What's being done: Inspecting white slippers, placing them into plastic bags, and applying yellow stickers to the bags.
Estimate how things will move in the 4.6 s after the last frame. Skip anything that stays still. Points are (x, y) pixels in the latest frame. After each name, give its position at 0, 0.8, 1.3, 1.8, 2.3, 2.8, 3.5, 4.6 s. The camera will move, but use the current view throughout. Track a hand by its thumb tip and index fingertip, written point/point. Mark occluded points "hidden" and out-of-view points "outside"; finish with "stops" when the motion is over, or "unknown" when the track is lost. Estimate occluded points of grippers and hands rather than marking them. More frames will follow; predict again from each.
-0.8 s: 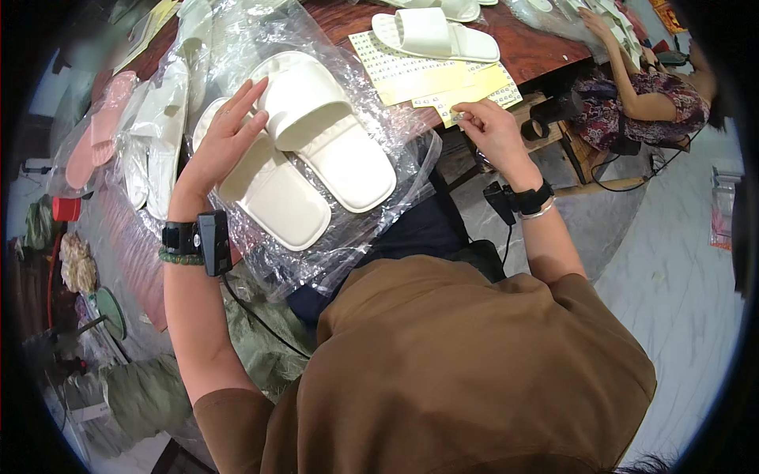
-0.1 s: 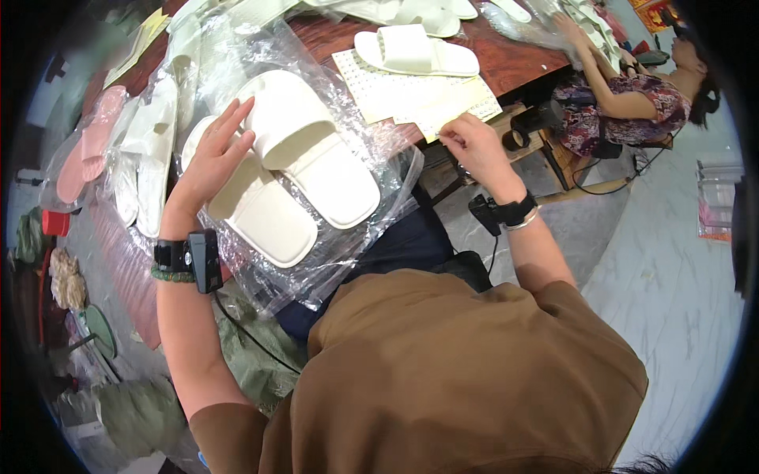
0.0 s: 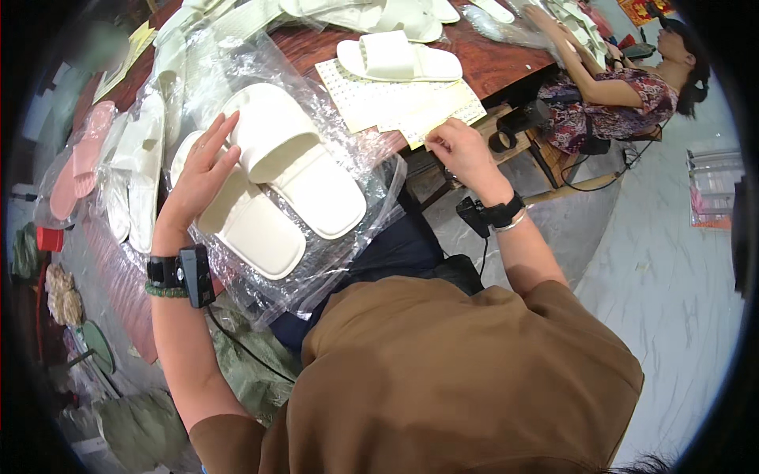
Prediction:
white slide slipper: (296, 160) (296, 160) (296, 160) (296, 160) (296, 160) (296, 160) (296, 160) (280, 146)
small size sticker: (427, 142) (347, 166) (343, 163) (342, 167) (345, 162) (329, 174) (319, 181) hidden
left hand: (234, 153)/(235, 117) (240, 151)/(238, 116) (241, 151)/(238, 115) (240, 152)/(238, 116) (241, 151)/(238, 115) (248, 156)/(241, 114) (252, 158)/(241, 114) (173, 164)/(165, 141)
right hand: (430, 144)/(433, 138) (353, 185)/(352, 165) (345, 169)/(348, 164) (346, 170)/(348, 163) (348, 165)/(351, 163) (336, 176)/(336, 170) (368, 197)/(326, 179) (263, 228)/(240, 184)

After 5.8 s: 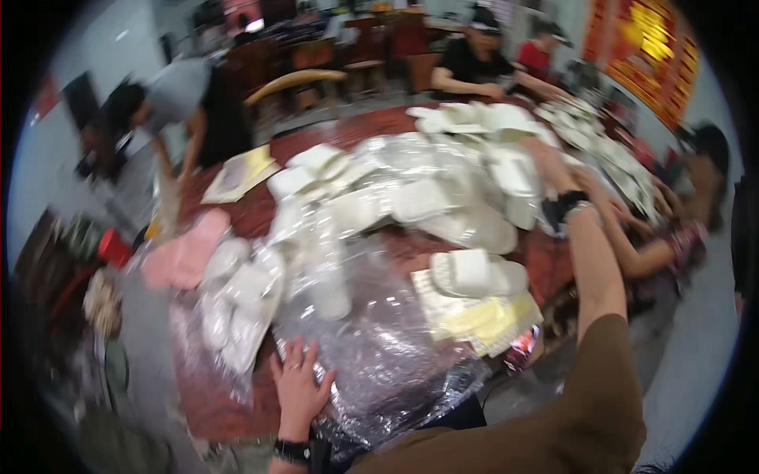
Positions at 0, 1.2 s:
white slide slipper: (525, 174) (507, 196)
white slide slipper: (508, 171) (477, 183)
right hand: (522, 147)/(517, 142) (366, 401)/(346, 370)

